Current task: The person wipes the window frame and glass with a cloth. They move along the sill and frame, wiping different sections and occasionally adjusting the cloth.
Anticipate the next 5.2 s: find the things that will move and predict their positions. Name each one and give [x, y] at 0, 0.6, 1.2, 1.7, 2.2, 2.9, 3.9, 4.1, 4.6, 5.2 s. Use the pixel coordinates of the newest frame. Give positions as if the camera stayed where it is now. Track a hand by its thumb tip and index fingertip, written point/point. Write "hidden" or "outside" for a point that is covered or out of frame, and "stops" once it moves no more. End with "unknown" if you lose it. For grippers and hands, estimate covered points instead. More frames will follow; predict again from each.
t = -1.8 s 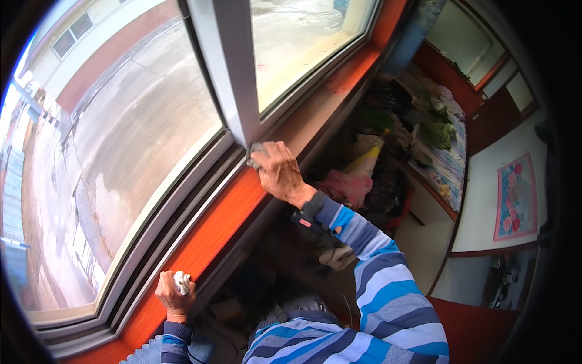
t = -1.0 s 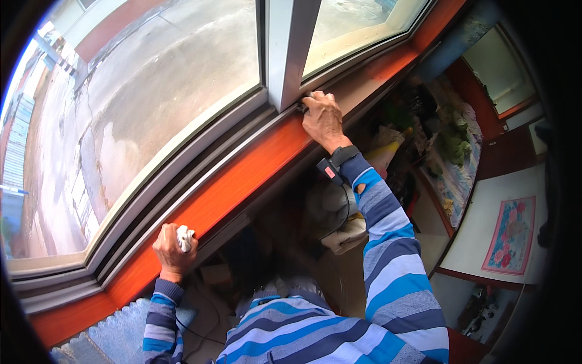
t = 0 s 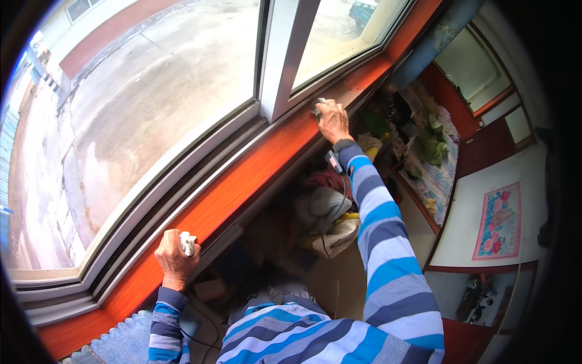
grey cleaning cloth: [319, 107] [297, 149] [308, 153] [326, 249] [375, 290] [377, 291] [388, 295] [388, 295] [383, 289] [394, 284]
crumpled white tissue: [187, 243] [190, 241] [190, 239] [187, 241] [177, 241] [168, 237] [165, 235] [165, 235] [167, 236] [176, 238]
left hand: [191, 241]/[182, 237] [193, 239]/[183, 236] [195, 237]/[183, 233] [192, 238]/[183, 233] [183, 238]/[175, 230] [175, 234]/[168, 226] [170, 232]/[163, 224] [170, 233]/[163, 224] [172, 233]/[164, 225] [182, 235]/[173, 228]
right hand: [323, 114]/[318, 105] [296, 142]/[288, 136] [318, 148]/[304, 140] [338, 259]/[330, 241] [384, 291]/[383, 282] [391, 299]/[392, 297] [402, 305]/[401, 302] [404, 301]/[405, 296] [408, 290]/[410, 287] [408, 283]/[408, 282]

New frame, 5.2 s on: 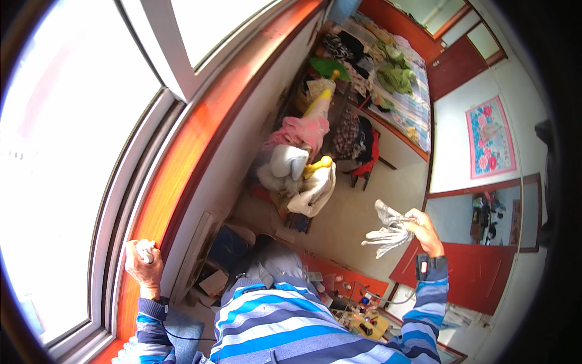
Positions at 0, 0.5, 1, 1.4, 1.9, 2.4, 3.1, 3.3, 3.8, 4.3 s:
grey cleaning cloth: [390, 229] [297, 106] [218, 104] [216, 93] [264, 46] [289, 19] [246, 55] [226, 77] [274, 35] [272, 39]
crumpled white tissue: [145, 250] [152, 248] [153, 247] [157, 244] [170, 230] [175, 245] [171, 235] [169, 230] [170, 237] [173, 233]
left hand: [150, 245]/[140, 242] [156, 244]/[146, 243] [158, 245]/[147, 244] [163, 240]/[150, 244] [174, 229]/[163, 228] [180, 242]/[164, 238] [175, 232]/[164, 231] [174, 230]/[162, 227] [175, 236]/[159, 228] [177, 233]/[164, 227]
right hand: [405, 225]/[405, 223] [399, 54]/[389, 33] [206, 124]/[213, 91] [211, 114]/[207, 94] [279, 40]/[278, 24] [277, 28]/[286, 15] [234, 79]/[238, 65] [217, 105]/[217, 88] [268, 44]/[273, 35] [263, 50]/[267, 40]

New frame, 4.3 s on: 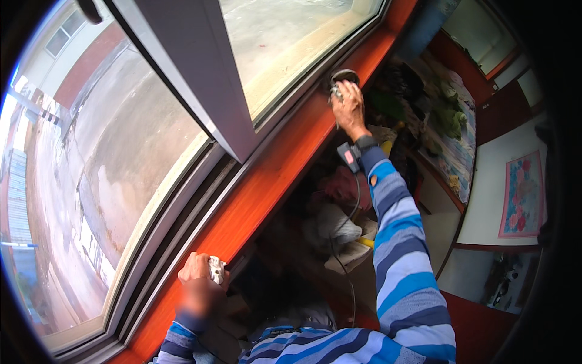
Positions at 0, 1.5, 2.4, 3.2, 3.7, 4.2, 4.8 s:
grey cleaning cloth: [341, 84] [291, 182] [290, 210] [271, 210] [324, 131] [244, 232] [271, 205]
crumpled white tissue: [216, 269] [220, 259] [221, 257] [215, 258] [217, 259] [211, 259] [202, 263]
left hand: [220, 269]/[209, 264] [225, 257]/[212, 255] [226, 257]/[212, 249] [224, 256]/[210, 250] [221, 258]/[210, 252] [219, 258]/[207, 249] [208, 262]/[197, 252]
right hand: [331, 94]/[336, 83] [292, 185]/[279, 167] [291, 209]/[285, 193] [269, 221]/[273, 206] [321, 128]/[326, 117] [250, 245]/[256, 227] [261, 214]/[284, 197]

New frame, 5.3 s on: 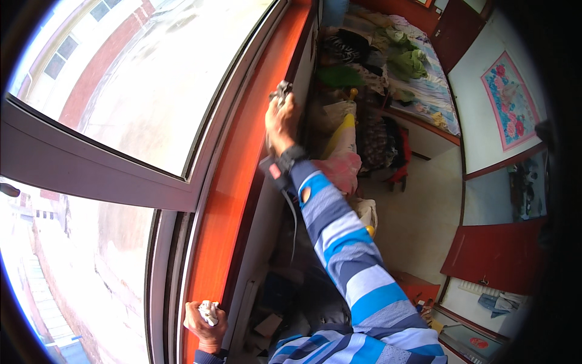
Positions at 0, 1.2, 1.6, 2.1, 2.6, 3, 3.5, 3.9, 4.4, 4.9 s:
grey cleaning cloth: [281, 94] [245, 222] [285, 103] [251, 145] [236, 296] [198, 216] [196, 214] [200, 211] [178, 262] [190, 247]
crumpled white tissue: [209, 312] [208, 309] [211, 307] [215, 302] [214, 301] [208, 352] [206, 361] stops
left hand: [214, 310]/[201, 306] [213, 306]/[201, 302] [217, 305]/[204, 302] [219, 298]/[207, 298] [222, 299]/[208, 301] [212, 349]/[200, 351] [208, 357]/[198, 360] stops
right hand: [272, 98]/[280, 96] [237, 234]/[250, 213] [282, 101]/[282, 103] [260, 156]/[253, 143] [242, 295]/[224, 287] [204, 221]/[194, 205] [195, 219]/[189, 210] [202, 215]/[193, 206] [177, 256]/[169, 245] [176, 235]/[183, 235]

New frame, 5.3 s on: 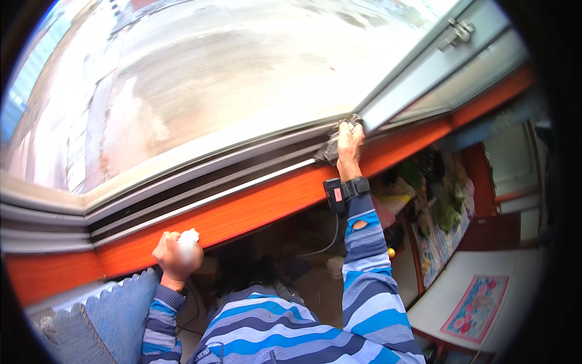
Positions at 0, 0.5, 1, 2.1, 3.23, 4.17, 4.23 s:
grey cleaning cloth: [338, 139] [231, 169] [211, 168] [167, 184] [76, 220] hidden hidden
crumpled white tissue: [188, 240] [192, 243] [194, 240] [174, 244] [149, 250] [149, 245] [150, 245]
left hand: [193, 242]/[180, 236] [197, 241]/[183, 235] [197, 238]/[183, 233] [177, 242]/[162, 240] [152, 246]/[140, 246] [153, 239]/[141, 240] [152, 239]/[140, 240]
right hand: [340, 123]/[343, 124] [222, 171]/[233, 164] [220, 174]/[211, 161] [176, 194]/[170, 184] [82, 225]/[75, 218] unknown

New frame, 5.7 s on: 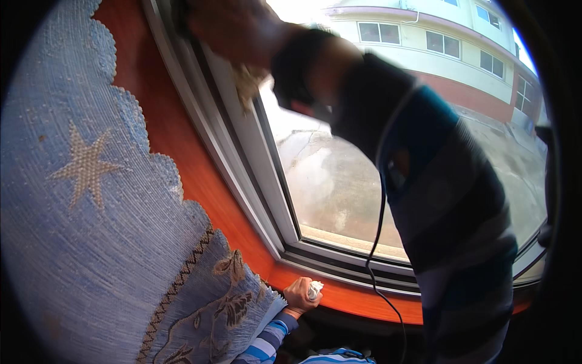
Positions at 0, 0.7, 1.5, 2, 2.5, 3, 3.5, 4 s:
grey cleaning cloth: [244, 80] [255, 158] [300, 259] [313, 257] [312, 254] [303, 250] [311, 255] [344, 282]
crumpled white tissue: [315, 290] [315, 291] [315, 295] [314, 299] [314, 303] [316, 298] [315, 295] [306, 284]
left hand: [320, 289]/[311, 282] [319, 290]/[310, 282] [320, 292]/[312, 280] [321, 295]/[311, 286] [324, 296]/[311, 287] [322, 293]/[313, 286] [321, 292]/[311, 285] [311, 283]/[302, 275]
right hand: [213, 36]/[204, 26] [267, 180]/[259, 168] [305, 274]/[301, 268] [288, 275]/[291, 273] [284, 269]/[287, 268] [296, 265]/[296, 260] [308, 268]/[309, 264] [348, 294]/[344, 279]

